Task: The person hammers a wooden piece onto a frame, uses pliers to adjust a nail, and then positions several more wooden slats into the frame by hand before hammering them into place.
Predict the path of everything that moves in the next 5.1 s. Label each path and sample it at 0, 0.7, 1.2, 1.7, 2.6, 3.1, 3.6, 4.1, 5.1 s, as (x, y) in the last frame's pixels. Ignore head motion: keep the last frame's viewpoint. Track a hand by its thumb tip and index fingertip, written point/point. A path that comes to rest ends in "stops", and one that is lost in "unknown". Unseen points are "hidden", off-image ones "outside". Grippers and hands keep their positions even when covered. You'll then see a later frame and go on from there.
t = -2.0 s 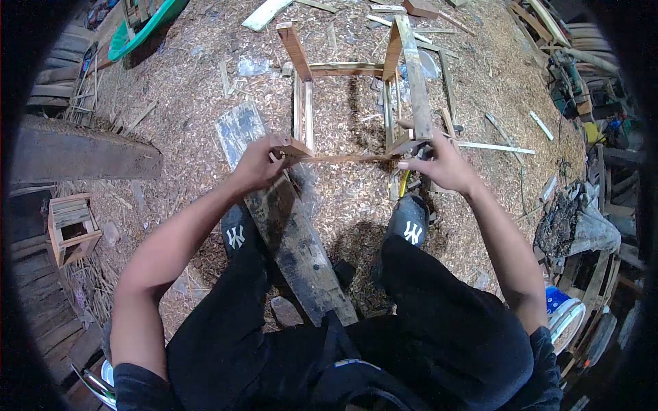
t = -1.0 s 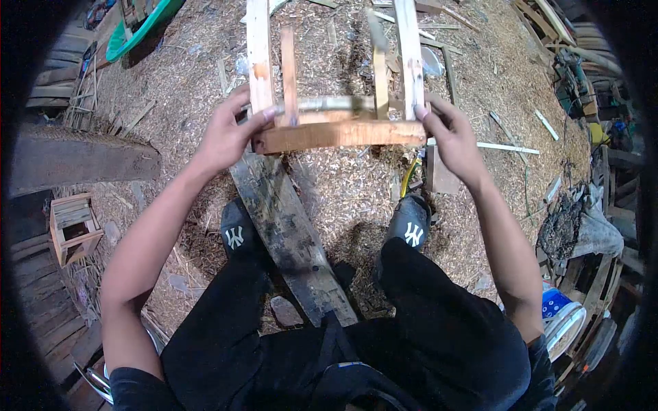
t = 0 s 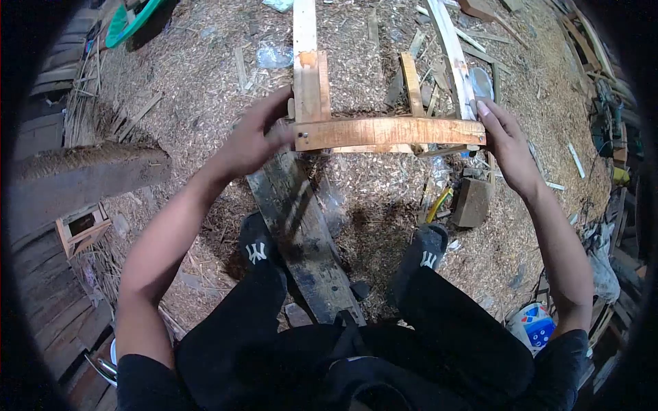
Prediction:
wooden frame: (380, 98) (381, 96) (379, 113) (378, 107) (381, 93) (385, 100) (397, 121) (386, 115) (418, 116)
left hand: (303, 117)/(303, 88) (319, 151)/(313, 95) (320, 152)/(301, 101) (317, 147)/(294, 89) (312, 159)/(314, 122) (326, 168)/(322, 124) (306, 151)/(317, 123) (315, 158)/(315, 124) (381, 128)/(400, 73)
right hand: (480, 104)/(468, 103) (468, 125)/(461, 108) (465, 125)/(463, 109) (460, 118)/(464, 99) (486, 96)/(471, 111) (492, 111)/(485, 121) (488, 133)/(489, 150) (475, 155)/(462, 158) (501, 132)/(497, 96)

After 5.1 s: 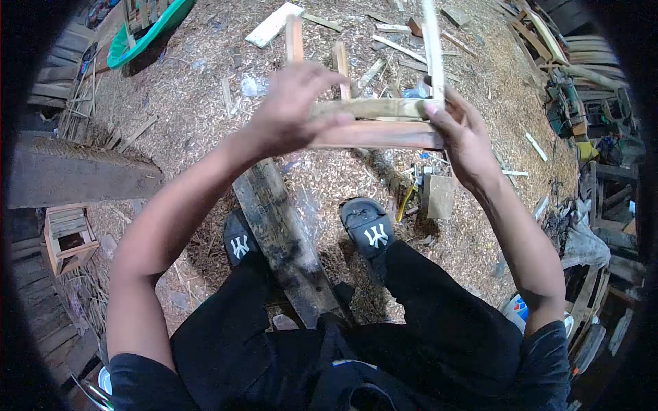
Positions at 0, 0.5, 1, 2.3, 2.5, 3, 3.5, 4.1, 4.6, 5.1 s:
wooden frame: (365, 108) (345, 96) (337, 101) (325, 111) (328, 111) (350, 104) (346, 101) (347, 108) (347, 106) (348, 100)
grey wooden slat: (370, 74) (370, 74) (370, 74) (353, 98) (352, 92) (438, 73) (329, 72) (333, 93) (347, 90) (349, 87)
left hand: (339, 120)/(348, 79) (290, 81)/(275, 61) (276, 94)/(266, 75) (261, 116)/(263, 95) (267, 120)/(268, 94) (286, 107)/(291, 90) (287, 105)/(296, 98) (279, 89)/(295, 104) (277, 84)/(293, 98) (277, 79)/(295, 96)
right hand: (425, 104)/(424, 85) (405, 92)/(394, 96) (464, 116)/(455, 119) (369, 91)/(362, 75) (388, 86)/(381, 79) (457, 96)/(460, 89) (375, 83)/(360, 67) (382, 99)/(370, 84) (416, 94)/(412, 87) (418, 92)/(413, 84)

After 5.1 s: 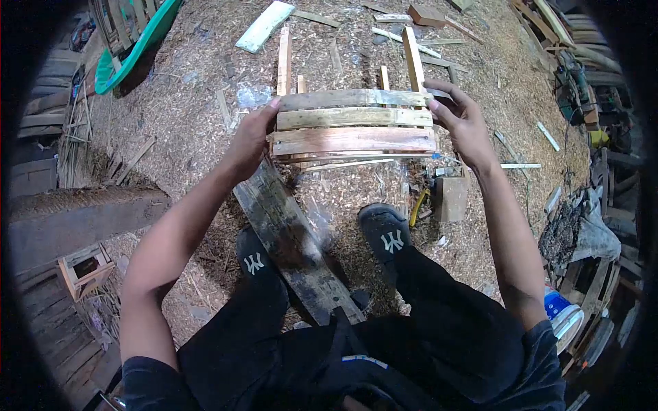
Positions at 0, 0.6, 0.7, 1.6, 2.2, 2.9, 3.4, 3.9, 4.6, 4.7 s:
wooden frame: (353, 115) (351, 116) (351, 116) (352, 116) (352, 112) (347, 111) (337, 110) (342, 116) stops
left hand: (272, 98)/(295, 112) (269, 98)/(294, 112) (270, 98)/(294, 112) (272, 98)/(293, 109) (276, 93)/(294, 105) (265, 86)/(289, 98) (235, 106)/(249, 112) stops
right hand: (430, 102)/(423, 91) (432, 102)/(425, 92) (431, 103)/(426, 94) (430, 97)/(427, 94) (428, 93)/(426, 92) (468, 76)/(455, 75) (455, 104)/(452, 97) (439, 105)/(433, 99) (435, 101)/(431, 94) (436, 105)/(433, 99)

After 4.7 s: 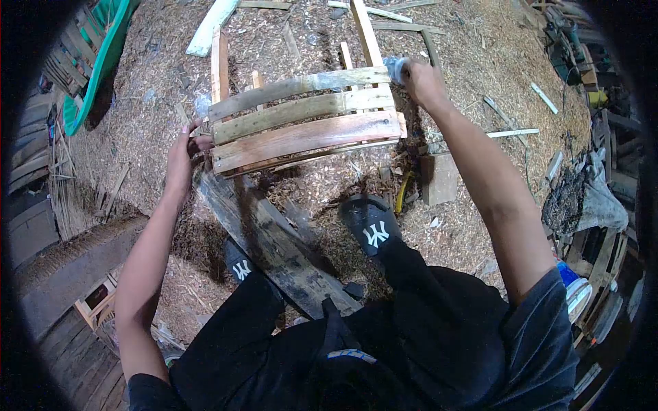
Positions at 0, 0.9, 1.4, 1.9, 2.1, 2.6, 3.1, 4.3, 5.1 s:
grey wooden slat: (298, 84) (298, 84) (298, 84) (289, 87) (297, 84) (263, 95) (267, 97) (252, 103) (260, 99)
left hand: (184, 128)/(199, 124) (186, 126)/(200, 120) (184, 127)/(200, 124) (184, 107)/(204, 100) (199, 97)/(217, 94) (207, 102)/(228, 96) (212, 107)/(230, 98) (210, 107)/(227, 99) (202, 114)/(204, 97)
right hand: (410, 76)/(406, 70) (416, 75)/(412, 74) (416, 73)/(424, 74) (405, 4)/(407, 6) (301, 11)/(299, 5) (209, 101)/(202, 96) (210, 105)/(206, 101) (211, 113)/(208, 107) (214, 113)/(209, 110)

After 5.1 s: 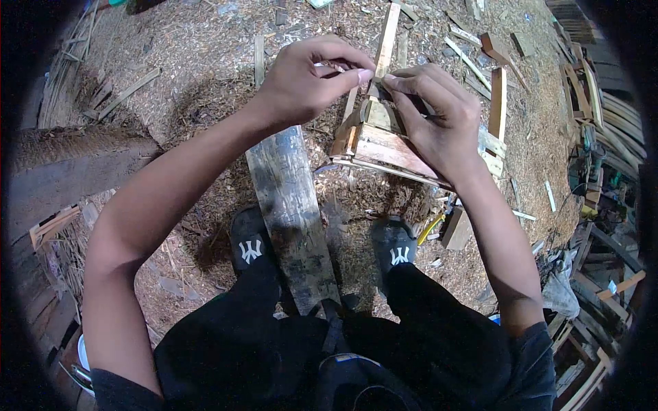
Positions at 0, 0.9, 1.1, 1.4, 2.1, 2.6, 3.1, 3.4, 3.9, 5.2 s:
wooden-handled hammer: (505, 145) (505, 145) (505, 145) (505, 145) (505, 145) (505, 145) (506, 153) (517, 153) (553, 154) (464, 86)
left hand: (363, 76)/(372, 60) (371, 84)/(380, 79) (374, 87)/(378, 79) (390, 92)/(392, 85) (371, 83)/(371, 80) (362, 79)/(365, 76) (367, 83)/(370, 79) (376, 84)/(375, 76) (381, 89)/(380, 87) (377, 87)/(376, 86)
right hand: (396, 92)/(400, 87) (392, 90)/(402, 88) (388, 92)/(401, 92) (421, 91)/(427, 80) (495, 196)/(491, 200) (490, 204)/(489, 202) (497, 180)/(493, 162) (503, 192)/(502, 179) (545, 179)/(549, 152) (479, 146)/(475, 94)

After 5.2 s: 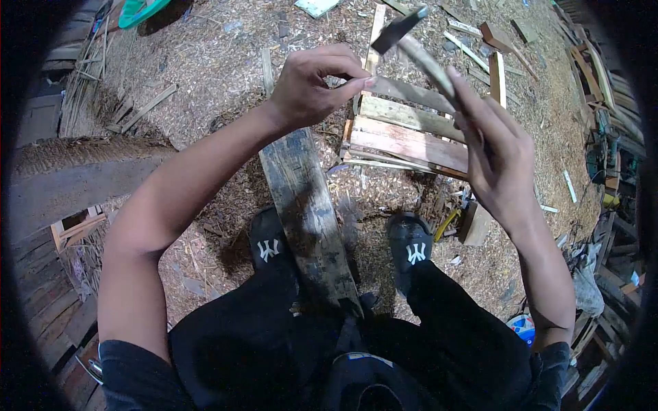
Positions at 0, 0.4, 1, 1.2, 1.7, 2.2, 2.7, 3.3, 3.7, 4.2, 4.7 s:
wooden-handled hammer: (427, 64) (416, 81) (415, 85) (413, 82) (422, 69) (416, 77) (372, 43) (352, 43) (357, 39) (351, 43) (354, 43)
right hand: (467, 125)/(449, 72) (455, 135)/(436, 83) (458, 138)/(435, 89) (455, 137)/(435, 85) (459, 132)/(438, 82) (459, 132)/(440, 82) (385, 84)/(387, 71) (375, 73)/(380, 67) (378, 71)/(385, 68) (378, 75)/(383, 65) (382, 75)/(384, 68)

